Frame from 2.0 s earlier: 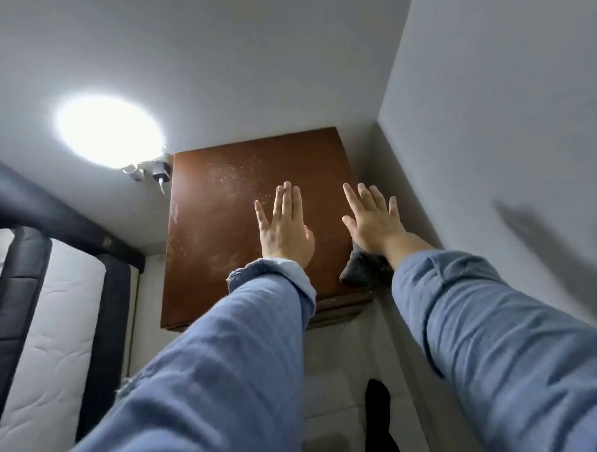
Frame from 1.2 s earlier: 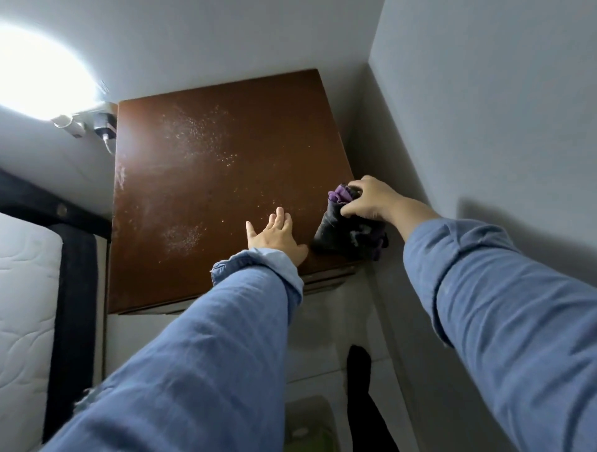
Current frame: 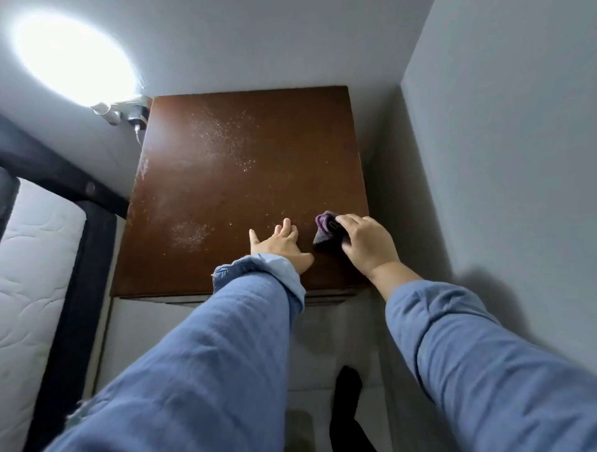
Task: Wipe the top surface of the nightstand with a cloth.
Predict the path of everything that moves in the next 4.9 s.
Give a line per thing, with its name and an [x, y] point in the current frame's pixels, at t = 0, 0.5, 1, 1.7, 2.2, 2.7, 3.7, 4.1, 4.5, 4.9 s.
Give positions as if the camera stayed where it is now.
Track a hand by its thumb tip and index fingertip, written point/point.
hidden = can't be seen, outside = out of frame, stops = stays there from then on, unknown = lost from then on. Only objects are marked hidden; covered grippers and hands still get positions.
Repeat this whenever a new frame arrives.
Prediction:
gray and purple cloth: [329, 229] [349, 168] [332, 85] [324, 163] [330, 186] [333, 245] [323, 101] [298, 90] [287, 127] [290, 184]
left hand: [305, 254]/[295, 224] [292, 185]/[292, 189] [306, 165]/[293, 136] [303, 163]/[291, 138] [297, 193]/[288, 164] [295, 221]/[282, 194] [274, 196]/[259, 155] [274, 194]/[259, 151] [273, 194]/[257, 153] [272, 195]/[256, 157]
right hand: [348, 238]/[338, 218] [355, 151]/[340, 167] [329, 73]/[332, 71] [333, 168]/[327, 152] [340, 187]/[334, 174] [344, 249]/[335, 230] [318, 103]/[329, 84] [291, 97]/[302, 91] [292, 135]/[291, 115] [296, 190]/[289, 170]

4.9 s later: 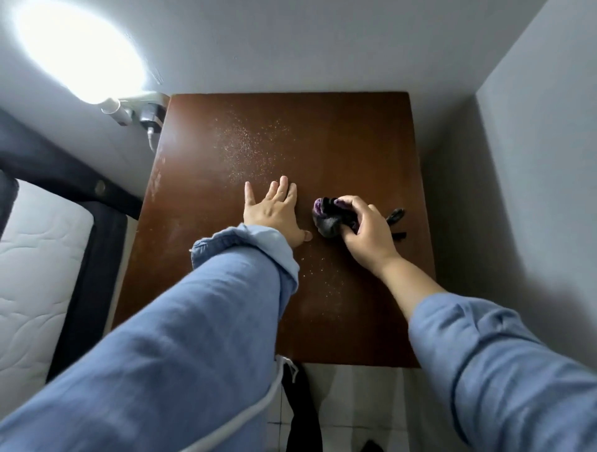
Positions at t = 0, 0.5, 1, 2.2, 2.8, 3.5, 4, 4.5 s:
gray and purple cloth: [333, 216] [332, 225] [324, 347] [323, 87] [285, 185] [285, 211] [270, 309] [295, 314]
left hand: [310, 230]/[293, 177] [274, 294]/[266, 246] [276, 302]/[268, 253] [271, 223]/[256, 159] [265, 223]/[253, 160] [230, 280]/[223, 238] [230, 297]/[221, 249] [230, 299]/[225, 255]
right hand: [342, 226]/[334, 200] [341, 235]/[335, 210] [329, 353]/[315, 331] [330, 94]/[344, 78] [295, 195]/[288, 174] [295, 222]/[287, 200] [284, 321]/[274, 290] [281, 304]/[285, 289]

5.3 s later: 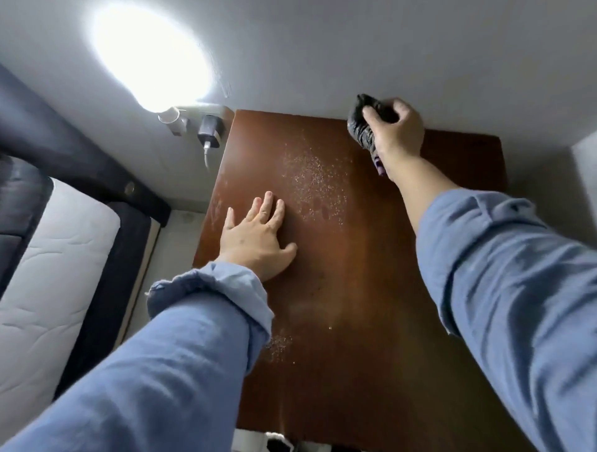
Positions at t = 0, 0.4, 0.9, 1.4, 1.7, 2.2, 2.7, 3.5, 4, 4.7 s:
gray and purple cloth: [367, 124] [337, 129] [315, 242] [308, 273] [288, 360] [306, 433] [327, 204] [279, 162] [278, 217] [247, 343]
left hand: [295, 237]/[283, 194] [291, 234]/[279, 192] [285, 237]/[273, 198] [245, 317]/[244, 271] [244, 320]/[244, 273] [246, 328]/[245, 280] [245, 257]/[236, 211] [257, 236]/[243, 193] [231, 276]/[224, 227] [205, 331]/[205, 282]
right hand: [365, 105]/[370, 111] [341, 136]/[335, 121] [321, 258]/[309, 233] [316, 287]/[303, 263] [300, 376]/[281, 349] [287, 413]/[280, 390] [318, 196]/[341, 171] [294, 174]/[294, 149] [294, 231]/[288, 203] [263, 362]/[255, 327]

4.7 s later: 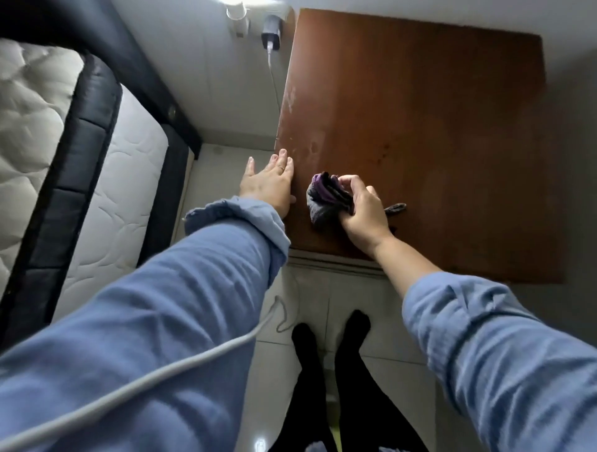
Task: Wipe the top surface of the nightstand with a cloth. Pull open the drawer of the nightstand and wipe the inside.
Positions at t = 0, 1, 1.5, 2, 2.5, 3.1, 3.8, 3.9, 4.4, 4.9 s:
gray and purple cloth: [328, 199] [363, 89] [335, 0] [299, 41] [301, 87] [281, 160] [280, 189] [280, 199] [328, 270] [487, 319]
wooden drawer with lock: [359, 265] [359, 265] [359, 265] [359, 265] [359, 265] [359, 265] [359, 265] [359, 265] [359, 265] [380, 264]
left hand: [290, 192]/[287, 154] [307, 145]/[295, 100] [310, 131]/[298, 84] [303, 133]/[291, 90] [295, 178]/[270, 134] [286, 204]/[253, 164] [265, 243]/[243, 210] [265, 242]/[243, 211] [279, 266]/[268, 241] [276, 271]/[255, 237]
right hand: [343, 212]/[335, 186] [357, 55]/[353, 65] [333, 4]/outside [302, 51]/[294, 42] [302, 93]/[296, 85] [291, 175]/[277, 159] [290, 200]/[275, 189] [293, 211]/[275, 198] [340, 283]/[316, 264] [494, 316]/[531, 298]

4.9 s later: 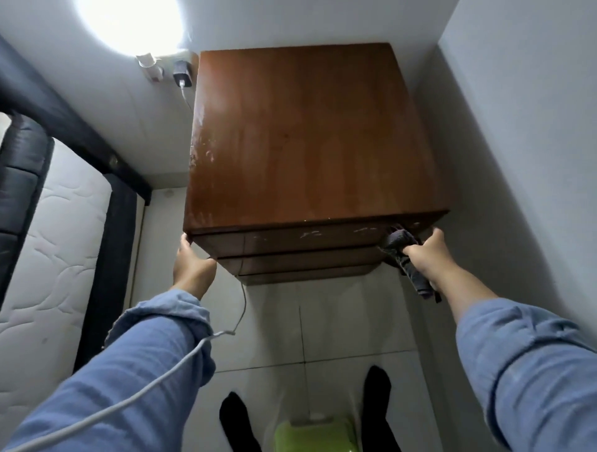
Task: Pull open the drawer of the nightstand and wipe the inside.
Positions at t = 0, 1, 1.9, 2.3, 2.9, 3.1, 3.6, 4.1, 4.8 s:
gray and purple cloth: [405, 256] [413, 284] [330, 254] [322, 254] [214, 287] [256, 261] [358, 222] [220, 236] [207, 259]
wooden drawer with lock: [312, 239] [320, 260] [311, 261] [307, 262] [316, 263] [321, 262] [321, 259] [325, 255] [319, 238]
left hand: [212, 259]/[188, 234] [215, 298]/[186, 254] [278, 284]/[258, 238] [211, 281]/[188, 252] [171, 269]/[199, 262] [182, 273]/[198, 260] [199, 272]/[193, 257] [186, 264]/[193, 254] [174, 255]/[193, 241]
right hand: [406, 249]/[433, 229] [413, 271]/[424, 255] [331, 259]/[338, 235] [321, 258]/[332, 235] [215, 281]/[213, 267] [258, 250]/[257, 238] [358, 211]/[367, 200] [218, 237]/[216, 222] [227, 257]/[207, 254]

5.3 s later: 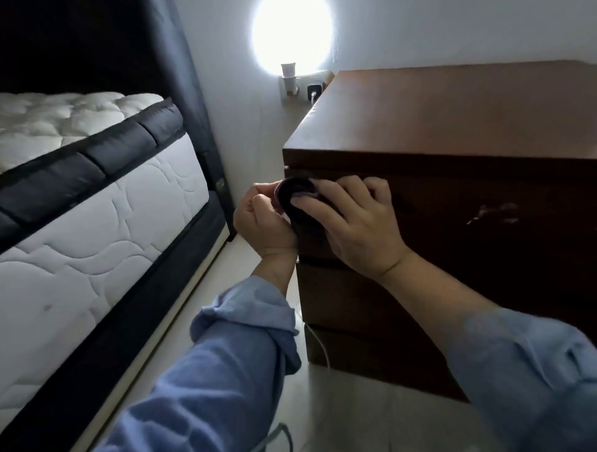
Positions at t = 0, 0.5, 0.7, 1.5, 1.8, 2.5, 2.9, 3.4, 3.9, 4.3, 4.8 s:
gray and purple cloth: [298, 200] [300, 178] [300, 210] [357, 255] [394, 247] [468, 245] [465, 279] [578, 250] outside outside outside
left hand: [264, 196]/[287, 189] [285, 244]/[298, 216] [288, 262]/[305, 233] [318, 283]/[298, 247] [360, 316]/[333, 261] [403, 332]/[389, 269] [402, 336]/[386, 277] [413, 346]/[402, 290] [422, 359]/[420, 298] [421, 358]/[419, 297] [424, 355]/[419, 291]
right hand: [320, 200]/[299, 185] [331, 197]/[304, 173] [331, 231]/[304, 205] [390, 268]/[353, 244] [425, 264]/[390, 235] [498, 270]/[471, 233] [491, 312]/[462, 272] [594, 282]/[589, 234] outside outside outside/[591, 287]

